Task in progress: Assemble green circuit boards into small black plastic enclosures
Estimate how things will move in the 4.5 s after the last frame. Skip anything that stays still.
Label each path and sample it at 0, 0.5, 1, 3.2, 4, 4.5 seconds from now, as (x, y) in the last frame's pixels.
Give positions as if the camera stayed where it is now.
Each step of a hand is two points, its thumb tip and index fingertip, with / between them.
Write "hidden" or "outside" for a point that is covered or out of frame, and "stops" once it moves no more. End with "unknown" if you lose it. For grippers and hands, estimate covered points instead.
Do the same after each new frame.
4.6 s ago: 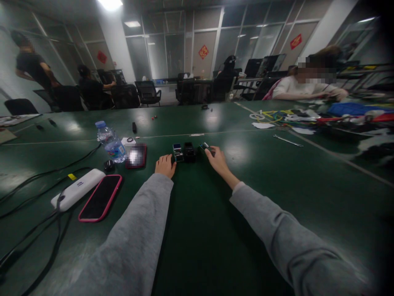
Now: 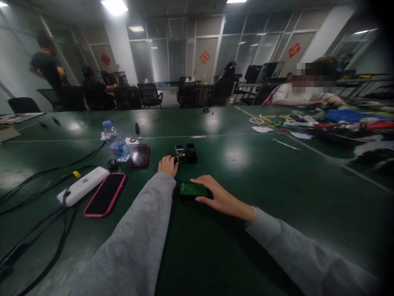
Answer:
green circuit board: (180, 153) (180, 153) (180, 153) (180, 153) (188, 155) (188, 154)
right hand: (199, 195)/(193, 178) (189, 163)/(190, 153) (198, 159)/(197, 152) (295, 168)/(305, 152) (193, 156)/(192, 156) (196, 152)/(194, 150)

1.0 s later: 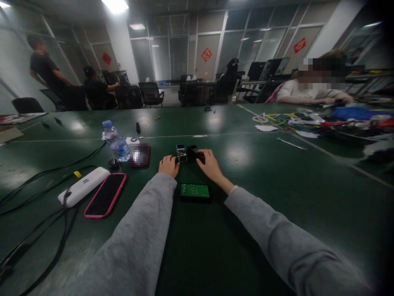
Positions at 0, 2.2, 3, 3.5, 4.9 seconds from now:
green circuit board: (182, 153) (182, 153) (189, 155) (190, 154) hidden
right hand: (199, 159)/(199, 152) (301, 170)/(312, 152) (194, 156)/(194, 156) (197, 152)/(195, 150) unknown

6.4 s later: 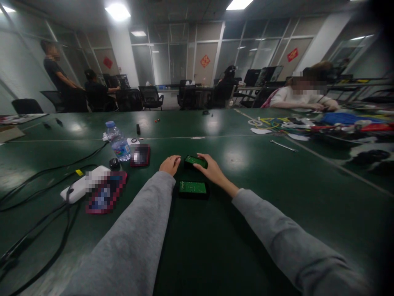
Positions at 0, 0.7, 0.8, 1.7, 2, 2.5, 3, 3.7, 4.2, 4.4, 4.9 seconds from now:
green circuit board: (196, 160) (190, 166) (190, 167) (191, 166) (191, 166) (191, 167) (191, 168) hidden hidden hidden hidden
left hand: (179, 159)/(181, 157) (185, 163)/(183, 158) (185, 165)/(183, 158) (185, 168)/(184, 159) (185, 168)/(184, 159) (185, 169)/(183, 156) (184, 170)/(183, 157) (184, 170)/(183, 157) (184, 165)/(182, 156) (185, 167)/(182, 156) (184, 170)/(183, 157)
right hand: (197, 164)/(198, 155) (196, 168)/(194, 161) (198, 167)/(195, 160) (199, 167)/(199, 156) (199, 167)/(198, 158) (198, 168)/(198, 159) (198, 169)/(198, 159) (198, 169)/(198, 159) (199, 169)/(198, 160) (200, 171)/(197, 161) (196, 172)/(197, 160)

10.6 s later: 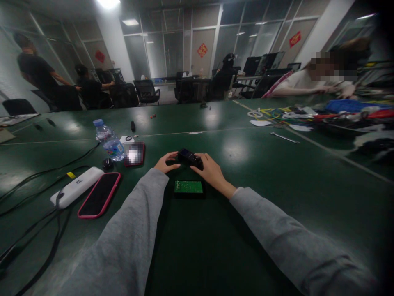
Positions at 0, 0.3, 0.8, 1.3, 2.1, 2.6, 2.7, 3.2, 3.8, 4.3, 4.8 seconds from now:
black enclosure with green circuit board: (189, 188) (189, 188) (189, 188) (189, 188) (184, 189) (179, 171) (180, 167) (185, 165) stops
black plastic enclosure: (190, 159) (191, 159) (200, 154) stops
left hand: (180, 167)/(178, 152) (179, 167)/(178, 153) (179, 167)/(178, 153) (180, 166)/(179, 153) (179, 166)/(179, 153) (178, 160)/(178, 153) (175, 155)/(177, 152) (171, 156)/(184, 157) (180, 161)/(181, 152) (180, 159)/(179, 152) (181, 167)/(180, 154)
right hand: (194, 167)/(196, 156) (194, 166)/(196, 156) (201, 157)/(211, 149) (187, 182)/(184, 176) (189, 201)/(183, 184) (183, 182)/(184, 170) (182, 176)/(185, 165) (189, 159)/(184, 163) (190, 159)/(183, 163) (185, 168)/(184, 162) (186, 167)/(185, 161)

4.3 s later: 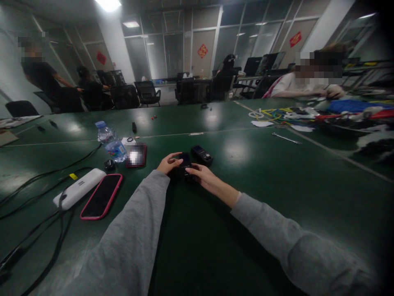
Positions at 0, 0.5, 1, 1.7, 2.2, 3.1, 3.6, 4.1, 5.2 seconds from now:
left hand: (182, 161)/(181, 153) (183, 169)/(182, 156) (184, 168)/(182, 155) (184, 160)/(180, 154) (183, 158)/(180, 154) (182, 159)/(180, 156) (180, 157)/(178, 153) (180, 158)/(177, 151) (190, 172)/(179, 151)
right hand: (187, 169)/(186, 163) (188, 169)/(187, 163) (188, 168)/(187, 161) (184, 175)/(189, 157) (185, 173)/(189, 158) (186, 173)/(190, 155) (186, 172)/(189, 156) (188, 175)/(188, 158) (191, 175)/(187, 160)

